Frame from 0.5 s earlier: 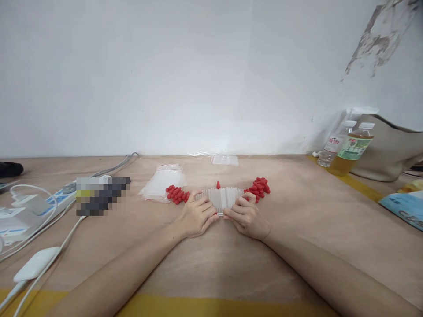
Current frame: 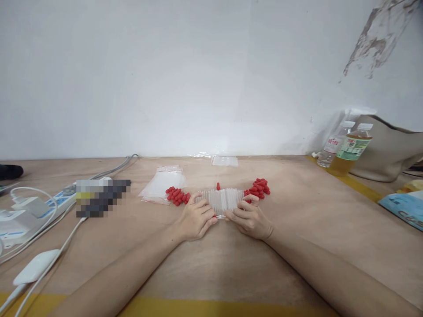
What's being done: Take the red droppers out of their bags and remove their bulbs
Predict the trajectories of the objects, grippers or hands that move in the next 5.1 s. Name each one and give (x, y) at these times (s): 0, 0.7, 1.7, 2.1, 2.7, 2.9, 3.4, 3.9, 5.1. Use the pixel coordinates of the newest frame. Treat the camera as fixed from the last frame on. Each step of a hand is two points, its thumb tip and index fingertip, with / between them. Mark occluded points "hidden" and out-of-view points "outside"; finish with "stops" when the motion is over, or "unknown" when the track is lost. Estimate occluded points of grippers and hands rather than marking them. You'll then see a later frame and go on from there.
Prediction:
red rubber bulb: (216, 217) (188, 190) (165, 189) hidden hidden hidden hidden hidden hidden
clear glass dropper tube: (223, 217) (234, 191) hidden hidden hidden hidden hidden hidden hidden
red rubber bulb: (218, 186) (218, 186) (218, 186) (218, 186) (215, 180) (214, 178) (212, 215) (217, 214) (196, 205)
clear glass dropper tube: (219, 197) (219, 197) (219, 197) (219, 197) (225, 178) (227, 171) (222, 215) (222, 215) (240, 201)
left hand: (216, 219)/(212, 220) (186, 190)/(189, 198) (174, 183)/(171, 188) (181, 177)/(178, 179) (222, 180)/(216, 182) (216, 181)/(212, 182) (210, 218)/(211, 216) (215, 218)/(219, 211) (195, 205)/(199, 203)
right hand: (231, 215)/(227, 215) (242, 196)/(234, 189) (207, 213)/(216, 205) (231, 200)/(234, 204) (236, 205)/(235, 205) (238, 203)/(237, 189) (226, 219)/(222, 211) (223, 216)/(219, 209) (243, 206)/(235, 197)

